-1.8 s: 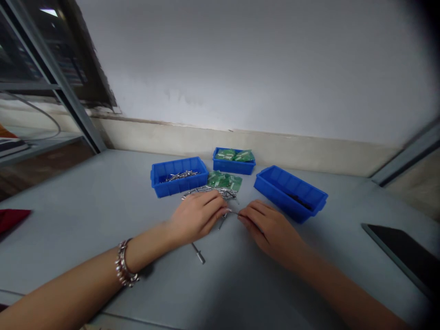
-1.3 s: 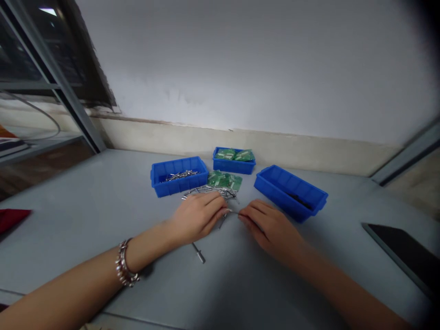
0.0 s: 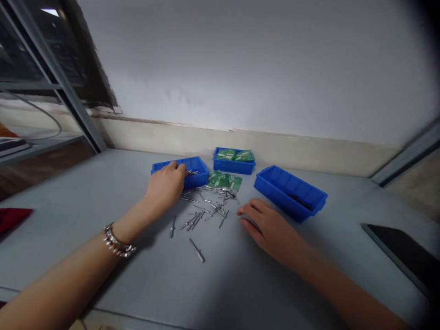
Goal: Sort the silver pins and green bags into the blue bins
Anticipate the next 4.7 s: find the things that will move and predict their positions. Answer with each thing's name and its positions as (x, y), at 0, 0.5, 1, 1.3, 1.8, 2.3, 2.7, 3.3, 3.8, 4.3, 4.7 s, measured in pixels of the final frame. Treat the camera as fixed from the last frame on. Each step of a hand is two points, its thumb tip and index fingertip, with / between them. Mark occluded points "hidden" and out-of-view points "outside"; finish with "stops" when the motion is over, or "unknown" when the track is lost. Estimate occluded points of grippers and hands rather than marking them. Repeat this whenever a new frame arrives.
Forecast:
small bunch of dark pins: hidden hidden hidden hidden (231, 203) (232, 206) (231, 211) (232, 212) stops
left hand: (186, 172)/(182, 173) (189, 171)/(184, 170) (213, 204)/(223, 201) (220, 210)/(226, 209) (222, 213)/(226, 211) (225, 210)/(227, 204) (227, 213)/(227, 210) (228, 215)/(226, 215) (229, 216)/(232, 212) stops
right hand: (245, 220)/(236, 217) (245, 220)/(236, 217) (236, 210)/(228, 195) (235, 212)/(228, 196) (239, 207)/(231, 210) (241, 209)/(231, 205) (239, 214)/(230, 210) (237, 216)/(231, 214) stops

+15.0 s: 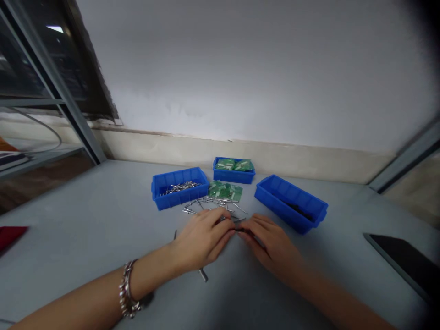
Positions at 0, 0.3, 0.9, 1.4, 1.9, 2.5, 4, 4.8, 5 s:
small bunch of dark pins: (240, 228) (241, 228) (240, 226) (257, 213) hidden hidden hidden hidden hidden
heap of silver pins: (213, 205) (213, 205) (213, 205) (213, 205) (213, 205) (213, 205) (213, 216) (217, 215) (221, 215)
left hand: (232, 233)/(234, 229) (232, 231)/(234, 227) (231, 229)/(232, 222) (225, 222)/(228, 214) (218, 225)/(214, 220) (219, 219)/(216, 221) (198, 244)/(187, 249) (204, 213)/(204, 212) (212, 215)/(215, 214)
right hand: (241, 232)/(236, 233) (243, 230)/(240, 234) (242, 230)/(237, 232) (255, 215)/(254, 219) (290, 196)/(297, 196) (251, 224)/(243, 215) (246, 227)/(244, 230) (247, 223)/(246, 226) (247, 223)/(245, 226)

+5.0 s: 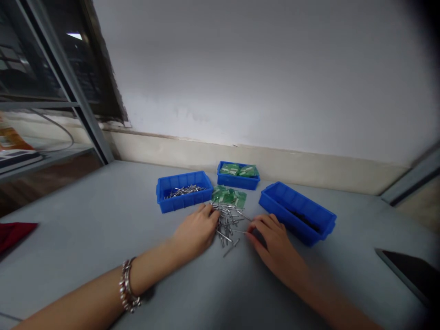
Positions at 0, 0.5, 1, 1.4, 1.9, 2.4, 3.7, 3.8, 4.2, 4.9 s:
heap of silver pins: (225, 223) (230, 221) (229, 218) (228, 216) stops
silver rivet pin: (232, 247) (238, 266) (221, 287) (201, 267) hidden hidden hidden hidden hidden hidden
green plastic bag: (230, 198) (230, 198) (230, 198) (234, 198) (239, 218) (242, 229) (245, 232) (245, 233) (244, 235) (248, 237)
left hand: (216, 222)/(218, 220) (231, 227)/(232, 221) (244, 216)/(237, 205) (241, 207)/(238, 190) (238, 222)/(238, 204) (244, 236)/(239, 210) (242, 237)/(234, 244) (243, 239)/(233, 246) (243, 241)/(240, 248) (246, 246)/(244, 250)
right hand: (251, 232)/(249, 235) (249, 234)/(246, 237) (248, 240)/(243, 238) (251, 234)/(247, 231) (253, 221)/(250, 210) (244, 233)/(243, 240) (244, 241)/(252, 257) (245, 243)/(251, 257) (242, 246)/(250, 259) (247, 241)/(253, 258)

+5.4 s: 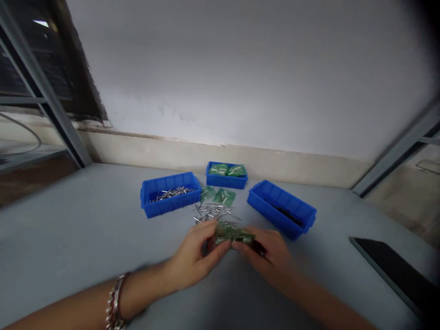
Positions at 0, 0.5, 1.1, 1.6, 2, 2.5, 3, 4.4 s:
left hand: (230, 242)/(228, 247) (229, 246)/(224, 252) (227, 246)/(224, 251) (228, 245)/(226, 249) (228, 237)/(229, 239) (223, 228)/(225, 245) (226, 231)/(230, 244) (216, 247)/(233, 233)
right hand: (234, 243)/(239, 253) (234, 244)/(234, 250) (233, 246)/(237, 251) (233, 246)/(235, 249) (238, 242)/(231, 237) (251, 238)/(230, 233) (237, 231)/(233, 250) (235, 232)/(234, 245)

